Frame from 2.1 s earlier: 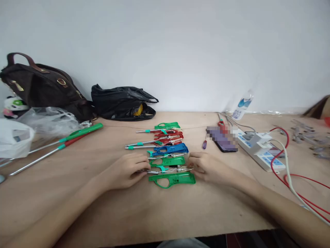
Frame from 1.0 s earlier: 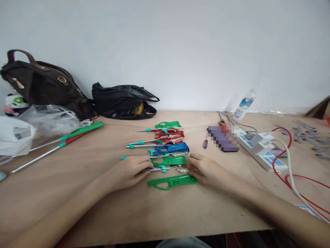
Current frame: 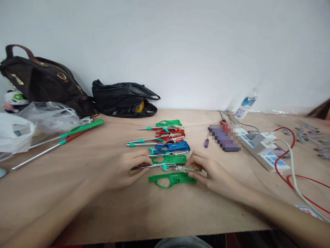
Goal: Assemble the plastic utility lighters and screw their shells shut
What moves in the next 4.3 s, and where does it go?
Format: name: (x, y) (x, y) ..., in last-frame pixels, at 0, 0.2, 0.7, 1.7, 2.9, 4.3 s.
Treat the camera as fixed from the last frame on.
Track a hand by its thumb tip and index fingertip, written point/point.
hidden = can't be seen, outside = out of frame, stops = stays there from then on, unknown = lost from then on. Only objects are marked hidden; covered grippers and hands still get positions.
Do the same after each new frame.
lighter mechanism with metal nozzle and clear fuel tank: (156, 165) (156, 165) (153, 177) (154, 173) (153, 179) (155, 177)
left hand: (147, 165)/(151, 169) (142, 164)/(145, 168) (144, 174)/(142, 183) (145, 171)/(144, 178) (148, 179)/(150, 181) (151, 177)/(151, 181)
right hand: (192, 172)/(189, 171) (191, 170)/(189, 169) (189, 172)/(186, 171) (188, 171)/(185, 169) (186, 176)/(182, 175) (186, 176)/(187, 182)

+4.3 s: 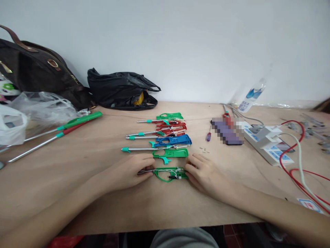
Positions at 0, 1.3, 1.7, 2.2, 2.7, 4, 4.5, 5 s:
lighter mechanism with metal nozzle and clear fuel tank: (155, 170) (154, 170) (155, 169) (155, 169) (158, 167) (158, 165) (165, 166) (171, 166)
left hand: (151, 171)/(151, 175) (152, 168)/(149, 176) (150, 168)/(148, 176) (152, 167)/(151, 172) (167, 158)/(165, 161) (161, 164)/(170, 165) (162, 163)/(171, 166) (169, 163)/(168, 167)
right hand: (187, 170)/(187, 175) (188, 166)/(188, 172) (188, 169)/(185, 168) (182, 175)/(183, 179) (182, 173)/(184, 178) (183, 171)/(182, 174) stops

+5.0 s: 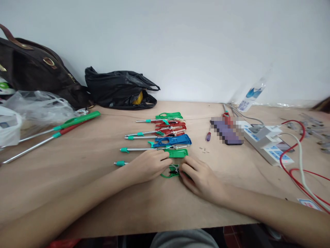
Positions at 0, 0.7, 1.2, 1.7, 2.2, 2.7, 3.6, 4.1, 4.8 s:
lighter mechanism with metal nozzle and clear fuel tank: (171, 167) (126, 163) (126, 163) (126, 163) (126, 164) (126, 164) (168, 166) (168, 165) (120, 163)
left hand: (168, 164)/(167, 167) (167, 164)/(163, 170) (170, 164)/(165, 170) (169, 165)/(165, 169) (171, 166)/(164, 172) (170, 165)/(165, 171) (165, 163)/(161, 170) (165, 163)/(159, 170) (163, 164)/(169, 168)
right hand: (182, 171)/(182, 177) (183, 173)/(173, 167) (182, 174)/(174, 168) (181, 174)/(175, 172) (181, 174)/(174, 171) stops

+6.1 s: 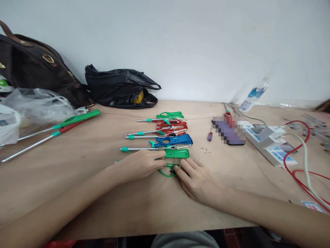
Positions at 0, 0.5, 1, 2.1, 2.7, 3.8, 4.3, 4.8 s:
lighter mechanism with metal nozzle and clear fuel tank: (168, 165) (170, 166) (169, 166) (172, 165) (175, 166) (139, 161) stops
left hand: (162, 163)/(161, 168) (161, 163)/(161, 169) (162, 164)/(163, 170) (173, 167)/(169, 164) (169, 166)/(175, 166) (169, 166)/(174, 170) stops
right hand: (181, 175)/(175, 171) (182, 175)/(175, 171) (183, 175)/(175, 171) (183, 171)/(182, 174) (185, 170)/(183, 173) (184, 169)/(185, 171) (184, 169)/(185, 171) (184, 169)/(181, 170)

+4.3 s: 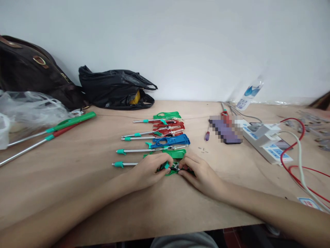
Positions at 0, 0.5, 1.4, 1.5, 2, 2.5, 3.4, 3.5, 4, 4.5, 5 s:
lighter mechanism with metal nozzle and clear fuel tank: (134, 164) (134, 164) (174, 165) (173, 165) (173, 164) (175, 165) (131, 162) (131, 163) (132, 162) (133, 162) (129, 162)

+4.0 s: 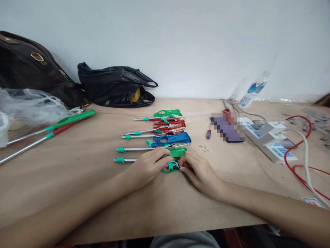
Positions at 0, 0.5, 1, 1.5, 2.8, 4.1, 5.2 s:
lighter mechanism with metal nozzle and clear fuel tank: (132, 161) (133, 160) (130, 160) (129, 160) (131, 162) (136, 162) (153, 164)
left hand: (169, 161)/(172, 162) (168, 162)/(170, 164) (163, 161)/(170, 164) (162, 159)/(169, 164) (170, 164)/(172, 163) (166, 174)/(170, 171) (158, 155)/(162, 159)
right hand: (183, 166)/(182, 169) (184, 165)/(182, 170) (184, 166)/(182, 169) (183, 166)/(182, 169) (182, 163)/(181, 167) (182, 170)/(181, 174) (186, 154)/(183, 155)

